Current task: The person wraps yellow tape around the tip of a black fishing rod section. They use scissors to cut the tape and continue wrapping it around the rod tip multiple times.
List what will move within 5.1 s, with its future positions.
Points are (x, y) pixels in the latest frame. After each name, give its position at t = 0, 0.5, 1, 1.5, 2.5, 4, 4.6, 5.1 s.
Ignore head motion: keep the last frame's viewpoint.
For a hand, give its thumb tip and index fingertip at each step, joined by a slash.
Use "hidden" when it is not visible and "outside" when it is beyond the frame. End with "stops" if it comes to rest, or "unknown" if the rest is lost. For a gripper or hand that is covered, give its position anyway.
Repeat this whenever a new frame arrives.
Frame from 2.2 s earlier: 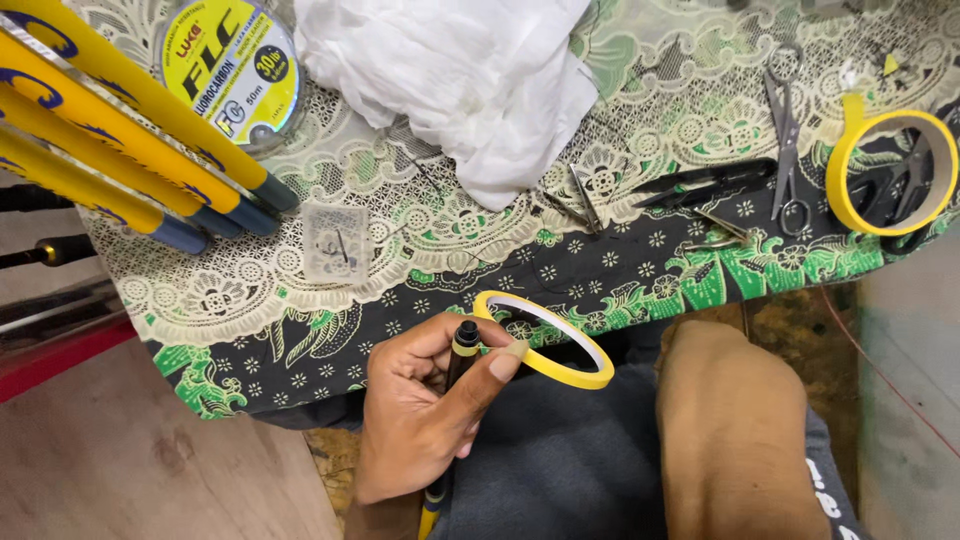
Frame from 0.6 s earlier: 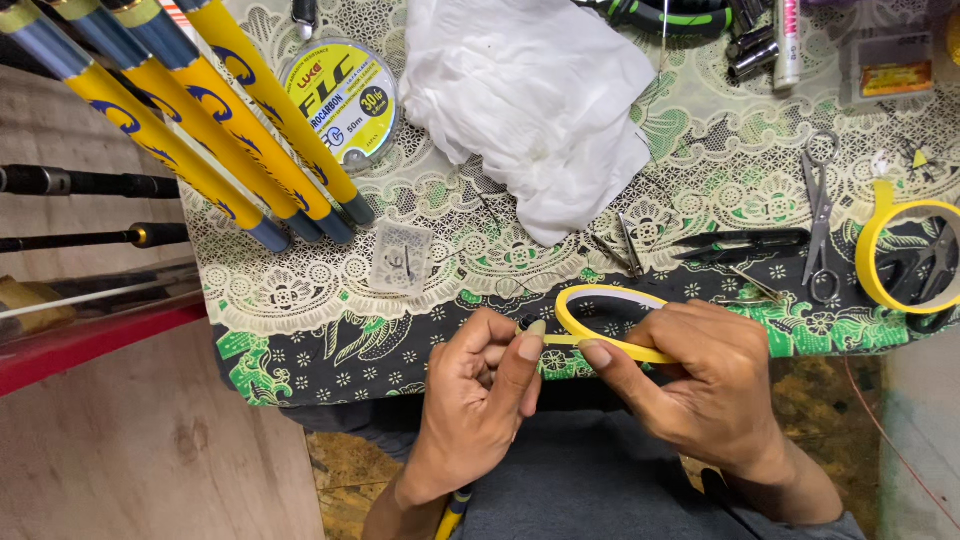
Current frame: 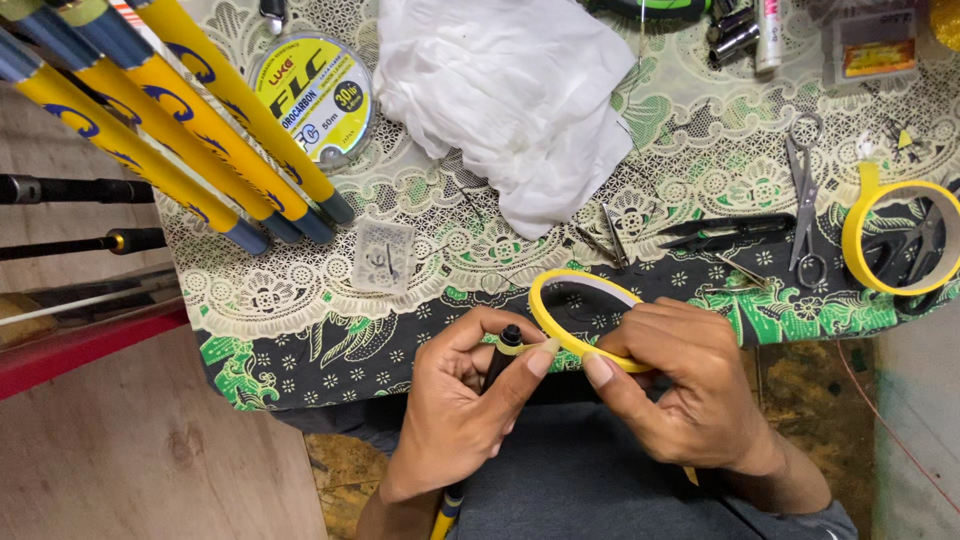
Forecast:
yellow and black telescopic fishing rod: (466, 455) (469, 452) (462, 458) (452, 468) (457, 457) (483, 438) (487, 441) (486, 433)
thin yellow tape roll: (595, 320) (555, 335) (545, 333) (537, 326) (541, 324) (764, 236) stops
black thread snip scissors: (729, 231) (729, 232) (744, 232) (663, 280) (644, 251) (698, 253) stops
left hand: (548, 358)/(541, 352) (539, 359)/(537, 361) (537, 361)/(535, 362) (536, 371)/(535, 363) (544, 355)/(541, 358) (469, 312)/(528, 286) (470, 307)/(530, 277) (476, 325)/(510, 293)
right hand: (589, 363)/(612, 384) (713, 265)/(716, 225) (728, 262)/(745, 230) (636, 320)/(625, 271) (608, 300)/(679, 254) (607, 344)/(590, 298) (539, 359)/(520, 346) (529, 321)/(534, 332)

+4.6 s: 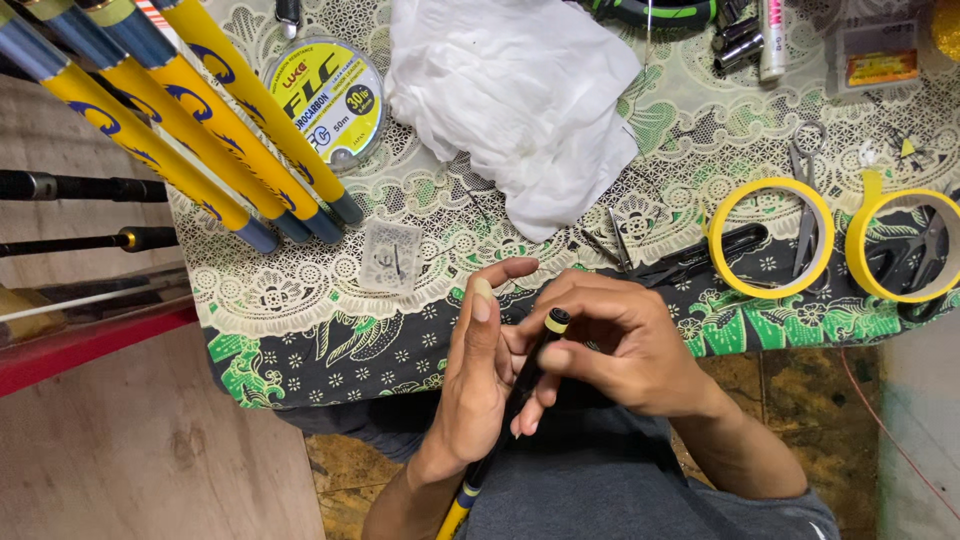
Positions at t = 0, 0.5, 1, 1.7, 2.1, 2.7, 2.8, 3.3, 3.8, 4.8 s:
yellow and black telescopic fishing rod: (495, 438) (494, 430) (523, 422) (552, 383) (518, 407) (484, 441) (484, 440) (477, 436) (471, 438) (492, 436)
left hand: (480, 304)/(539, 277) (486, 321)/(518, 292) (496, 438)/(504, 410) (501, 444)/(531, 403) (508, 415)/(535, 366) (498, 411)/(520, 371) (497, 410)/(521, 372) (492, 402)/(521, 363) (486, 401)/(508, 361) (500, 409)/(530, 363)
right hand: (548, 357)/(528, 344) (537, 320)/(542, 331) (622, 248)/(620, 270) (703, 194)/(696, 178) (587, 313)/(573, 285) (541, 371)/(517, 362) (540, 371)/(515, 363) (531, 369)/(501, 347) (519, 367)/(493, 346) (542, 347)/(527, 352)

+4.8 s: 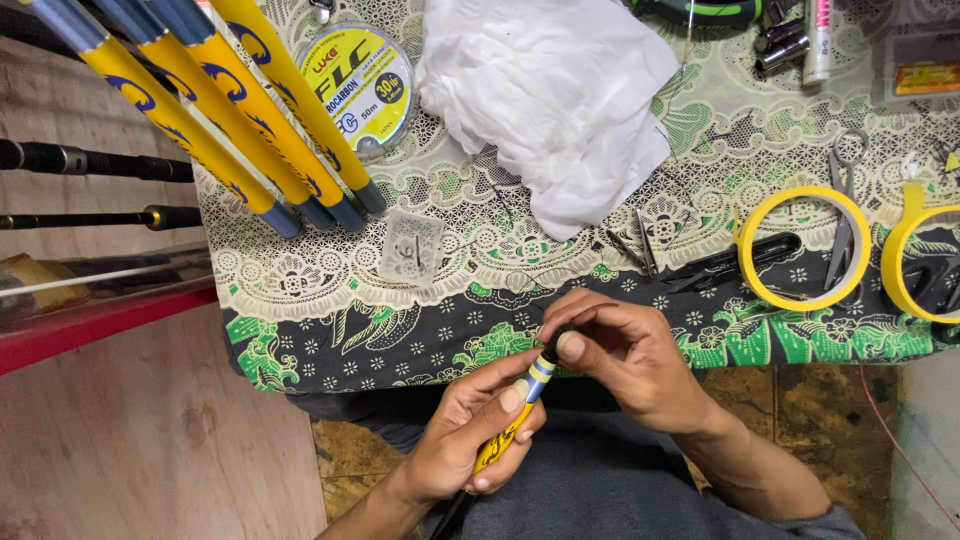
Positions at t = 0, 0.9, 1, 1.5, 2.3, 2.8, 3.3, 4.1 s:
yellow and black telescopic fishing rod: (507, 432) (528, 418) (525, 417) (530, 415) (503, 397) (498, 397) (485, 416) (495, 419)
thin yellow tape roll: (802, 249) (802, 249) (802, 249) (802, 249) (817, 242) (881, 226) (632, 321) (616, 327)
left hand: (516, 405)/(548, 361) (526, 419)/(533, 374) (554, 387)/(539, 333) (593, 335)/(589, 296) (563, 321)/(563, 293) (545, 319)/(548, 303) (534, 329)/(533, 295) (550, 343)/(539, 292)
right hand: (565, 346)/(547, 350) (619, 264)/(606, 277) (603, 276)/(593, 288) (611, 276)/(604, 288) (747, 279)/(777, 281) (937, 291)/outside (679, 316)/(655, 299) (569, 320)/(575, 350)

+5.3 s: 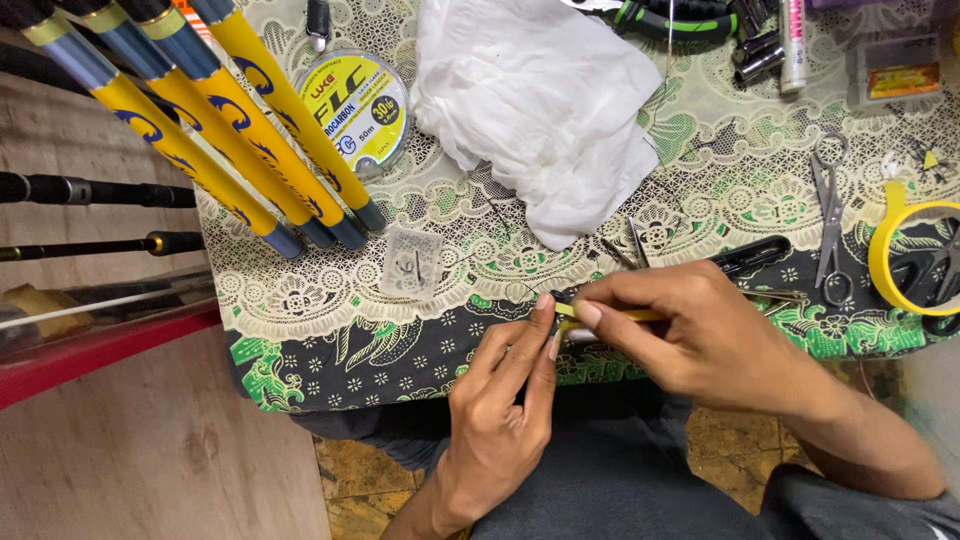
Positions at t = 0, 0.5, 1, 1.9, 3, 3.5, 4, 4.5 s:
yellow and black telescopic fishing rod: (502, 430) (500, 429) (504, 431) (502, 430) (498, 438) (491, 442) (496, 447) (496, 456)
thin yellow tape roll: (619, 320) (632, 296) (641, 294) (642, 307) (621, 318) (603, 325) (596, 330) (585, 338)
black thread snip scissors: (732, 261) (732, 261) (732, 261) (732, 261) (732, 261) (732, 261) (722, 272) (745, 246)
left hand: (551, 353)/(545, 305) (548, 349)/(540, 301) (552, 359)/(549, 307) (541, 373)/(545, 319) (540, 351)/(557, 386) (558, 347)/(559, 353) (560, 357)/(561, 365) (563, 364)/(565, 369)
right hand: (582, 324)/(572, 331) (606, 325)/(618, 342) (615, 322)/(634, 351) (614, 337)/(642, 374) (585, 354)/(631, 393) (606, 374)/(600, 367) (716, 308)/(715, 266) (737, 278)/(733, 242)

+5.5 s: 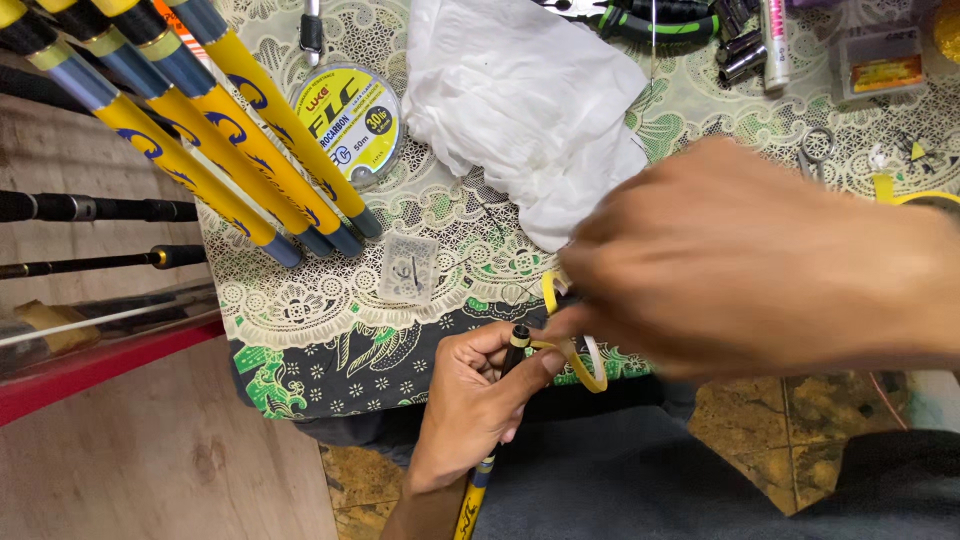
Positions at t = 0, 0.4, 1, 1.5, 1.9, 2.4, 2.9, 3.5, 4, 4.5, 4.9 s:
yellow and black telescopic fishing rod: (489, 447) (490, 438) (490, 441) (501, 438) (503, 446) (518, 428) (538, 418) (563, 387) (548, 403) (539, 415) (538, 431)
thin yellow tape roll: (574, 332) (575, 329) (616, 323) (769, 257) stops
left hand: (564, 360)/(547, 381) (561, 356)/(562, 357) (530, 343)/(533, 318) (473, 306)/(537, 308) (480, 312)/(532, 299) (512, 320)/(545, 311) (506, 417)/(540, 404) (549, 417)/(567, 376) (545, 392)/(568, 363) (542, 400)/(568, 369) (544, 419)/(568, 386)
right hand: (566, 333)/(664, 299) (687, 312)/(694, 260) (631, 402)/(612, 390) (680, 324)/(696, 287) (539, 348)/(513, 342) (547, 321)/(552, 329) (610, 264)/(609, 280) (657, 230)/(648, 253) (607, 302)/(599, 318) (601, 334)/(567, 335) (602, 366)/(576, 363)

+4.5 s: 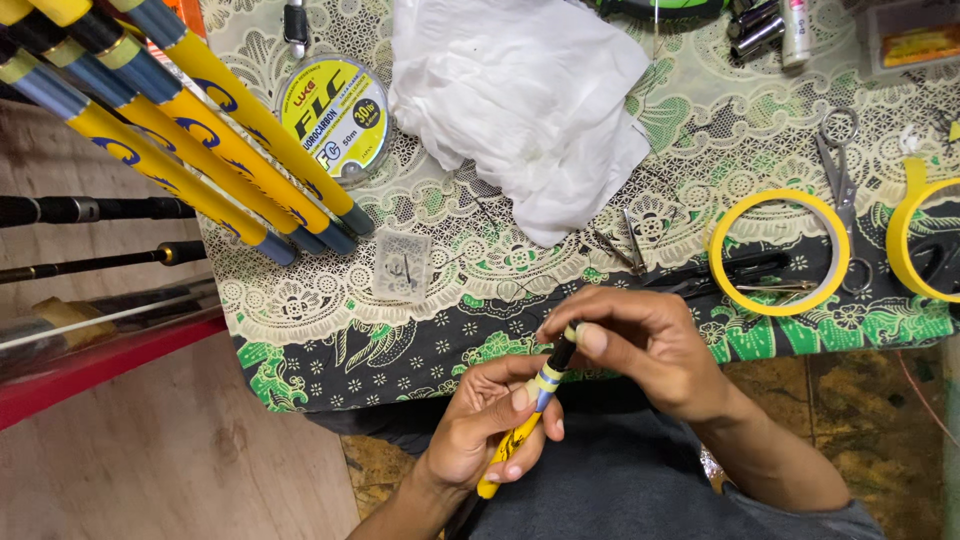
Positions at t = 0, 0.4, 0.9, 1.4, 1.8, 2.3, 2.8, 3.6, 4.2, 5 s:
yellow and black telescopic fishing rod: (522, 423) (518, 440) (519, 441) (521, 442) (525, 441) (505, 439) (513, 434) (522, 429) (527, 415) (511, 427)
left hand: (528, 406)/(556, 373) (530, 425)/(556, 391) (528, 425)/(553, 394) (529, 424)/(555, 394) (534, 418)/(559, 381) (522, 393)/(537, 356) (525, 400)/(545, 357) (528, 425)/(551, 381) (523, 440)/(541, 391) (535, 367)/(519, 318)
right hand: (583, 342)/(551, 341) (580, 378)/(556, 372) (576, 385)/(550, 379) (575, 388)/(552, 381) (573, 380)/(550, 362) (559, 366)/(530, 336) (566, 352)/(542, 325) (586, 329)/(573, 326) (587, 299)/(573, 312) (563, 299)/(554, 318)

